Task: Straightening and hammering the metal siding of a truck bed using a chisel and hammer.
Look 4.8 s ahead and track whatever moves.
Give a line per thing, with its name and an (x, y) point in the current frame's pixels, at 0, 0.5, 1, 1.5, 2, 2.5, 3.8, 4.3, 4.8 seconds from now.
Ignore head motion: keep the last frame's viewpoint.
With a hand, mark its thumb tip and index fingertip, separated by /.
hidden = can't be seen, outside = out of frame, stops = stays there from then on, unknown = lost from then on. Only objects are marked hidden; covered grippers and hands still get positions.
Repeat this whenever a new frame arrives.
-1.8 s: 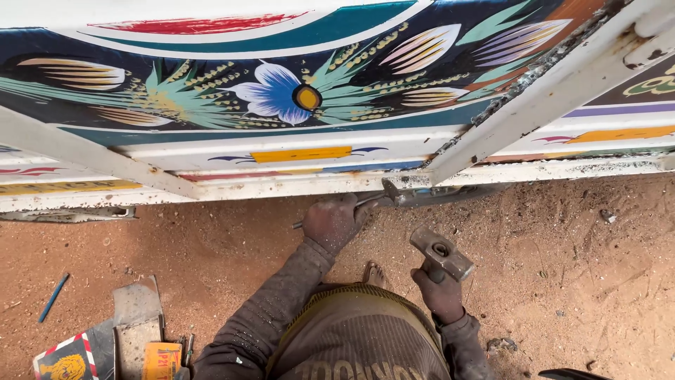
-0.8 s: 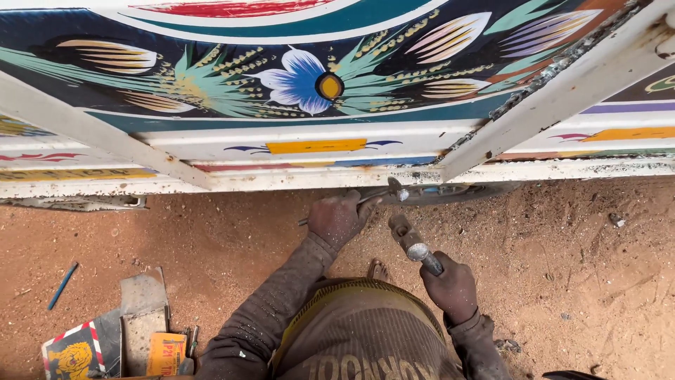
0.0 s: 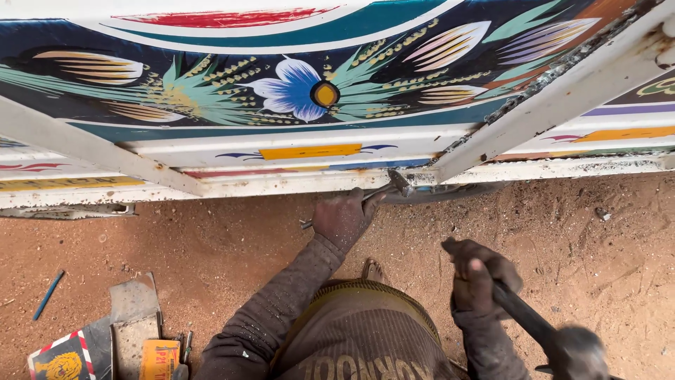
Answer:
heavy steel sledge hammer: (543, 332) (481, 244) (589, 357) (445, 268) (552, 280) (453, 241) (457, 233) (498, 326) (440, 243)
chisel with thin rod handle: (384, 189) (382, 191) (380, 186) (375, 197) (370, 191) (379, 199) (360, 194) (359, 194) (370, 199)
left hand: (381, 198)/(358, 200) (378, 202)/(355, 207) (378, 197)/(354, 205) (372, 207)/(350, 211) (367, 200)/(343, 203) (374, 207)/(348, 210) (356, 205)/(335, 213) (354, 206)/(338, 206) (362, 211)/(350, 223)
right hand: (466, 258)/(472, 273) (441, 269)/(449, 279) (547, 285)/(544, 297) (428, 268)/(433, 252) (561, 310)/(555, 323) (430, 264)/(439, 273) (426, 261)/(435, 271) (459, 268)/(467, 284) (423, 272)/(431, 280)

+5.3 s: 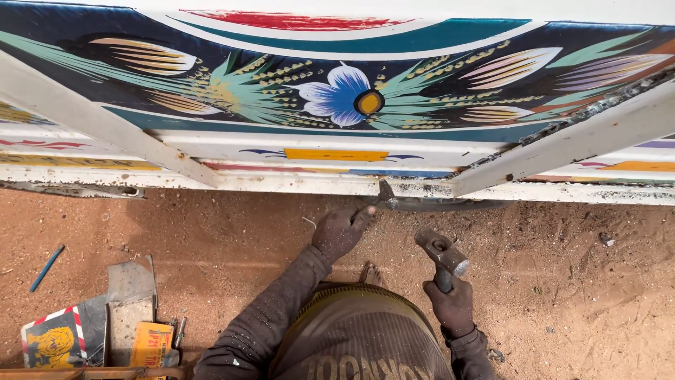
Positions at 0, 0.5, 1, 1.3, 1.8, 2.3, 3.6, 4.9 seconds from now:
heavy steel sledge hammer: (442, 260) (528, 351) (419, 243) (420, 251) (454, 261) (509, 353) (478, 295) (456, 288)
chisel with thin rod handle: (379, 201) (378, 203) (377, 208) (381, 199) (385, 200) (387, 202) (380, 204) (361, 196)
left hand: (371, 210)/(363, 222) (373, 213)/(362, 235) (376, 220)/(361, 236) (383, 207)/(382, 202) (386, 211)/(381, 212) (387, 214)/(376, 228) (375, 218)/(362, 234) (358, 217)/(344, 233)
right hand: (428, 284)/(435, 289) (472, 281)/(480, 304) (412, 267)/(419, 273) (413, 276)/(421, 280) (432, 275)/(440, 269) (469, 301)/(477, 319) (428, 267)/(431, 273) (424, 270)/(427, 274)

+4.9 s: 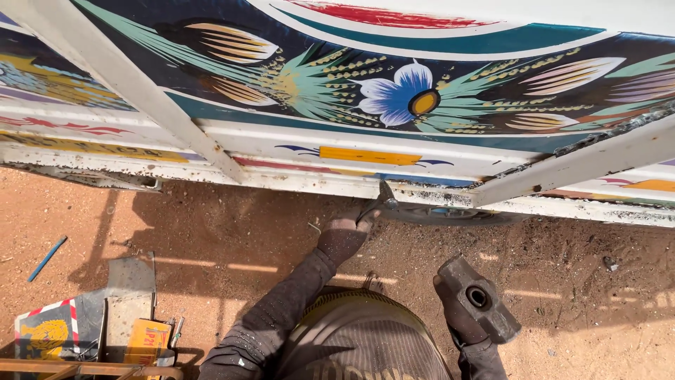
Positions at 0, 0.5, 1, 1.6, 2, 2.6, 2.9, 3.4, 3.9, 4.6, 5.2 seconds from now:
heavy steel sledge hammer: (477, 299) (412, 231) (500, 282) (542, 349) (449, 251) (555, 295) (550, 301) (460, 244) (483, 274) (443, 264) (410, 265)
chisel with thin rod handle: (379, 202) (375, 210) (379, 203) (387, 203) (387, 204) (384, 204) (384, 204) (384, 206) (370, 201) (371, 207) (364, 205)
left hand: (376, 222)/(359, 238) (369, 223)/(363, 231) (374, 216)/(369, 224) (383, 217)/(372, 228) (384, 214)/(377, 227) (377, 222)/(363, 237) (382, 220)/(365, 241) (376, 225)/(367, 240) (361, 215)/(348, 232) (362, 221)/(348, 237) (357, 215)/(347, 228)
right hand: (445, 279)/(447, 283) (415, 262)/(419, 266) (443, 290)/(451, 305) (497, 299)/(495, 318) (423, 269)/(431, 280) (544, 324)/(543, 333) (538, 326)/(545, 347) (419, 274)/(430, 283) (428, 286)/(437, 300) (405, 279)/(411, 289) (387, 272)/(393, 268)

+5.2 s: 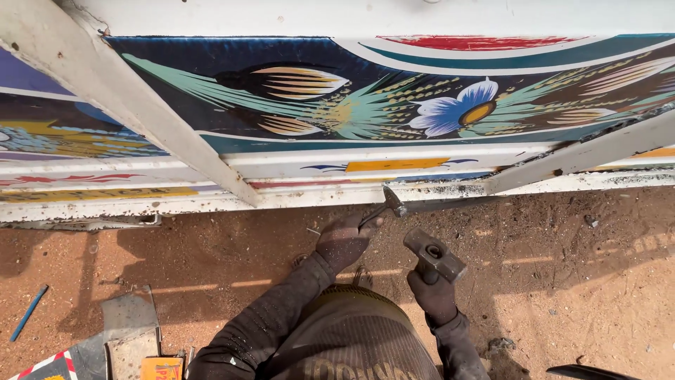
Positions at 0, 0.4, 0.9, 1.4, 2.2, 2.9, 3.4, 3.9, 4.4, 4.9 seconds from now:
heavy steel sledge hammer: (433, 258) (547, 361) (533, 288) (456, 249) (550, 326) (428, 264) (496, 316) (550, 322) (464, 218) (448, 257)
chisel with thin rod handle: (384, 207) (381, 205) (380, 206) (380, 206) (372, 203) (367, 205) (367, 204) (370, 205) (367, 200) (372, 206)
left hand: (379, 218)/(368, 231) (377, 217)/(365, 234) (376, 218)/(361, 232) (378, 219)/(363, 231) (371, 214)/(358, 223) (364, 218)/(354, 237) (372, 219)/(359, 236) (373, 220)/(360, 238) (371, 219)/(362, 232) (372, 224)/(360, 239)
right hand: (412, 268)/(417, 263) (502, 303)/(507, 326) (457, 274)/(468, 290) (421, 269)/(426, 279) (475, 277)/(494, 297) (412, 283)/(414, 267) (445, 263)/(449, 271) (507, 269)/(509, 287) (425, 250)/(433, 260) (428, 271)/(436, 275)

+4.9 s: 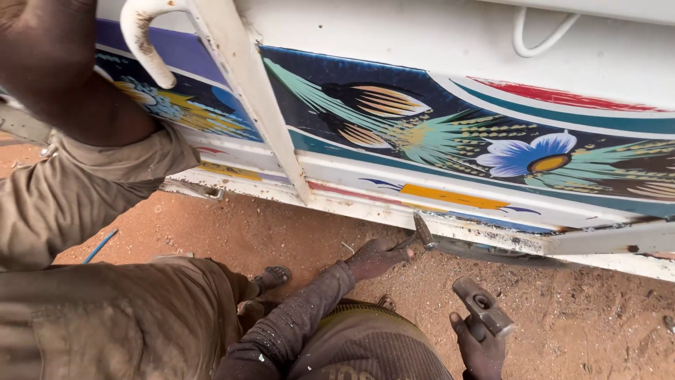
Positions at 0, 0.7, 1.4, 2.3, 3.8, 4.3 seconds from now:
heavy steel sledge hammer: (481, 309) outside (508, 320) (616, 379) (427, 250) (500, 373)
chisel with thin rod handle: (416, 235) (410, 232) (404, 230) (406, 226) (396, 223) (395, 224)
left hand: (411, 253)/(395, 264) (408, 249)/(392, 263) (402, 248)/(390, 261) (404, 246)/(393, 259) (396, 244)/(388, 257) (394, 243)/(385, 254)
right hand: (455, 317)/(464, 324) (506, 345)/(501, 346) (481, 303)/(493, 299) (555, 315)/(549, 339) (432, 283)/(431, 287) (456, 295)/(460, 312)

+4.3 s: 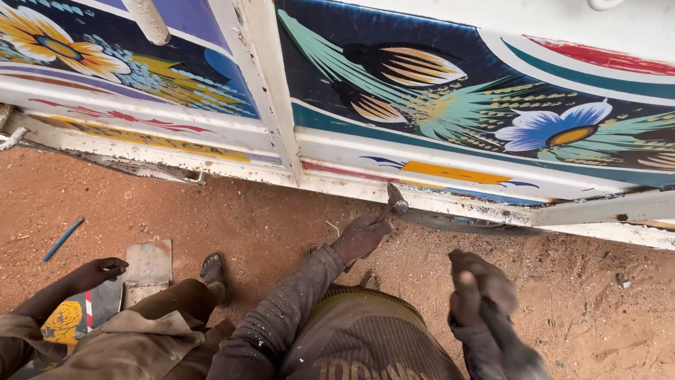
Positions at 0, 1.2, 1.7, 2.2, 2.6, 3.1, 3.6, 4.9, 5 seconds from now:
heavy steel sledge hammer: (506, 343) (544, 353) (546, 334) (553, 371) (478, 292) (462, 243) (547, 337) (427, 269) (427, 270)
chisel with thin rod handle: (391, 206) (396, 207) (394, 207) (397, 203) (394, 204) (400, 207) (390, 202) (349, 201) (354, 200)
left hand: (391, 225)/(382, 237) (393, 227)/(387, 239) (392, 227)/(381, 240) (396, 226)/(389, 241) (392, 223)/(388, 238) (394, 225)/(383, 240) (388, 220)/(378, 235) (346, 214)/(343, 213) (347, 212)/(340, 214)
right hand: (460, 272)/(464, 288) (512, 294)/(506, 314) (476, 280)/(484, 299) (530, 315)/(520, 332) (434, 268)/(439, 282) (422, 258)/(432, 272) (478, 271)/(478, 289) (416, 284)/(420, 285) (415, 283)/(419, 285)

